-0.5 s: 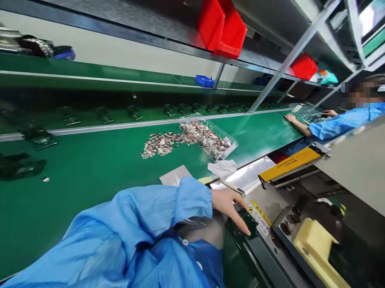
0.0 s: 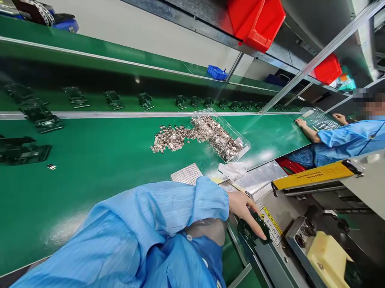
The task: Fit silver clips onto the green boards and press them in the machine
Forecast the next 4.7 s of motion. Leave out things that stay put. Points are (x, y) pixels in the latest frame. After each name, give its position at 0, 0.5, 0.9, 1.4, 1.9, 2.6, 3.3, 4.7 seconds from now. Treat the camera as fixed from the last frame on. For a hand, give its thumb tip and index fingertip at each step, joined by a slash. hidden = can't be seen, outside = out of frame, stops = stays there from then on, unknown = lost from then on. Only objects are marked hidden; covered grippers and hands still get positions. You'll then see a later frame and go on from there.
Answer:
green plastic board: (253, 228) (189, 115) (175, 101) (181, 101) stops
green plastic board: (146, 101) (146, 101) (146, 101) (146, 101) (149, 99) (152, 109) (182, 185) (187, 199)
small silver clip: hidden hidden hidden hidden hidden (203, 152) (187, 196) hidden
left hand: (268, 241)/(260, 220) (193, 123)/(189, 111) (179, 105)/(171, 96) (171, 113)/(167, 108) (162, 108)/(159, 106) (162, 120)/(153, 110) (182, 192)/(183, 174) (189, 200)/(190, 188)

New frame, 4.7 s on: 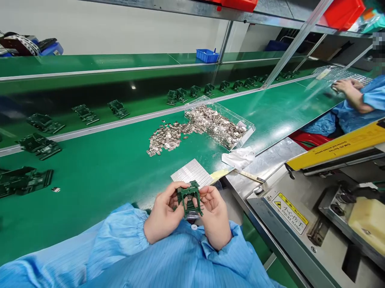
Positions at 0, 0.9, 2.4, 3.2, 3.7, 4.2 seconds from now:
green plastic board: hidden outside outside (280, 223) (267, 219) (165, 98)
green plastic board: (190, 199) (200, 172) hidden outside hidden hidden
left hand: (190, 201)/(190, 188) (201, 178)/(198, 165) outside (283, 246)/(290, 218) (277, 228)/(276, 211) (171, 104)/(164, 92)
right hand: (192, 199)/(200, 193) (209, 191)/(206, 193) unknown

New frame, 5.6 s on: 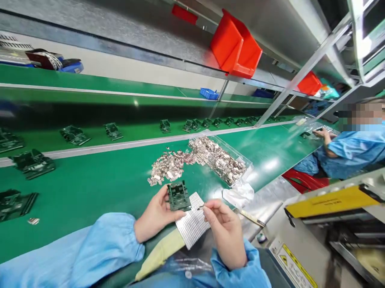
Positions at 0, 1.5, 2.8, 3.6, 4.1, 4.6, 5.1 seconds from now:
green plastic board: (179, 196) (192, 232) (188, 189) (206, 208) (203, 200) (201, 202) (206, 217)
silver gridded sheet: (192, 222) (192, 222) (190, 219) (199, 218) (197, 217) (197, 217) (196, 209)
left hand: (188, 210)/(181, 189) (190, 234)/(194, 220) (190, 194)/(185, 181) (207, 211)/(200, 200) (206, 206)/(198, 194) (205, 207)/(198, 195) (206, 221)/(203, 206)
right hand: (207, 207)/(205, 209) (195, 233)/(202, 232) (207, 225)/(199, 226) (207, 236)/(200, 242) (206, 239)/(204, 255) (211, 239)/(207, 249) (219, 232)/(217, 229)

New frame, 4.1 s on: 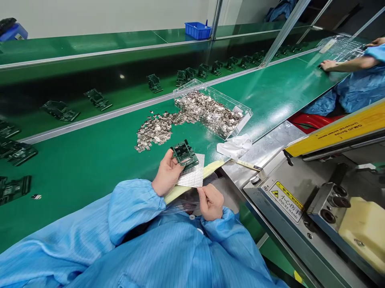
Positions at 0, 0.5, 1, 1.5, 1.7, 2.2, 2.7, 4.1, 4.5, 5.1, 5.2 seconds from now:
green plastic board: outside outside outside outside outside outside outside (255, 191) (142, 82) (147, 86) (147, 86)
green plastic board: (185, 155) (185, 157) (191, 170) (193, 174) (195, 176) (260, 242) outside hidden hidden hidden hidden
silver gridded sheet: (192, 173) (193, 173) (186, 166) stops
left hand: (191, 161)/(184, 151) (190, 162)/(184, 153) (191, 174)/(189, 161) (192, 180)/(189, 166) (193, 182)/(190, 169) (246, 245)/(262, 214) outside (257, 213)/(268, 186) (147, 83)/(135, 75) (123, 108)/(105, 96) (124, 106)/(99, 92)
right hand: (199, 188)/(198, 200) (205, 188)/(203, 195) (206, 181)/(204, 179) (195, 175)/(194, 180) (198, 175)/(202, 176) outside/(273, 214) unknown

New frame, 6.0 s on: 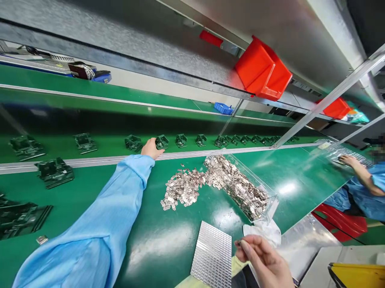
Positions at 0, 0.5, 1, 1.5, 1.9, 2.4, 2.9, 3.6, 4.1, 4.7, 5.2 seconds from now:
green plastic board: (161, 142) (211, 254) outside outside outside (231, 255) (231, 256) (229, 255) (241, 277) outside outside
silver gridded sheet: (212, 255) (212, 255) (212, 255) (212, 255) (212, 255) (216, 284) (214, 277) (208, 254) stops
small silver clip: (238, 243) (230, 282) hidden hidden hidden hidden hidden hidden hidden hidden hidden
left hand: (164, 150)/(157, 140) (210, 264)/(199, 232) outside/(224, 283) outside/(222, 285) outside/(222, 274) (227, 260)/(226, 238) (225, 259)/(227, 239) (225, 260)/(225, 237) (232, 279)/(235, 256) outside/(239, 271) outside
right hand: (244, 243)/(239, 242) outside outside outside outside outside outside outside (241, 279)/(237, 280) (243, 285)/outside outside

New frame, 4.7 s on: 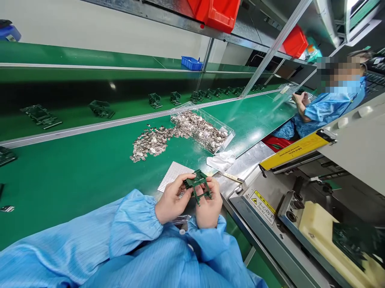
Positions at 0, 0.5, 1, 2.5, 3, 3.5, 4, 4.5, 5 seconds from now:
green plastic board: (355, 244) (355, 244) (371, 239) (153, 103) (164, 98) stops
green plastic board: (198, 186) (244, 231) outside hidden hidden hidden hidden hidden hidden
green plastic board: (102, 109) (102, 109) (102, 109) (102, 109) (102, 109) (94, 89) (73, 89) (112, 133) (142, 158)
left hand: (192, 189)/(195, 177) (234, 229)/(246, 208) outside/(377, 212) (156, 106)/(147, 94) (126, 108)/(109, 94) (122, 113)/(102, 98) (116, 117)/(107, 112) (140, 150)/(130, 141) (158, 170)/(149, 158)
right hand: (197, 183)/(199, 187) (241, 252)/(254, 216) outside unknown

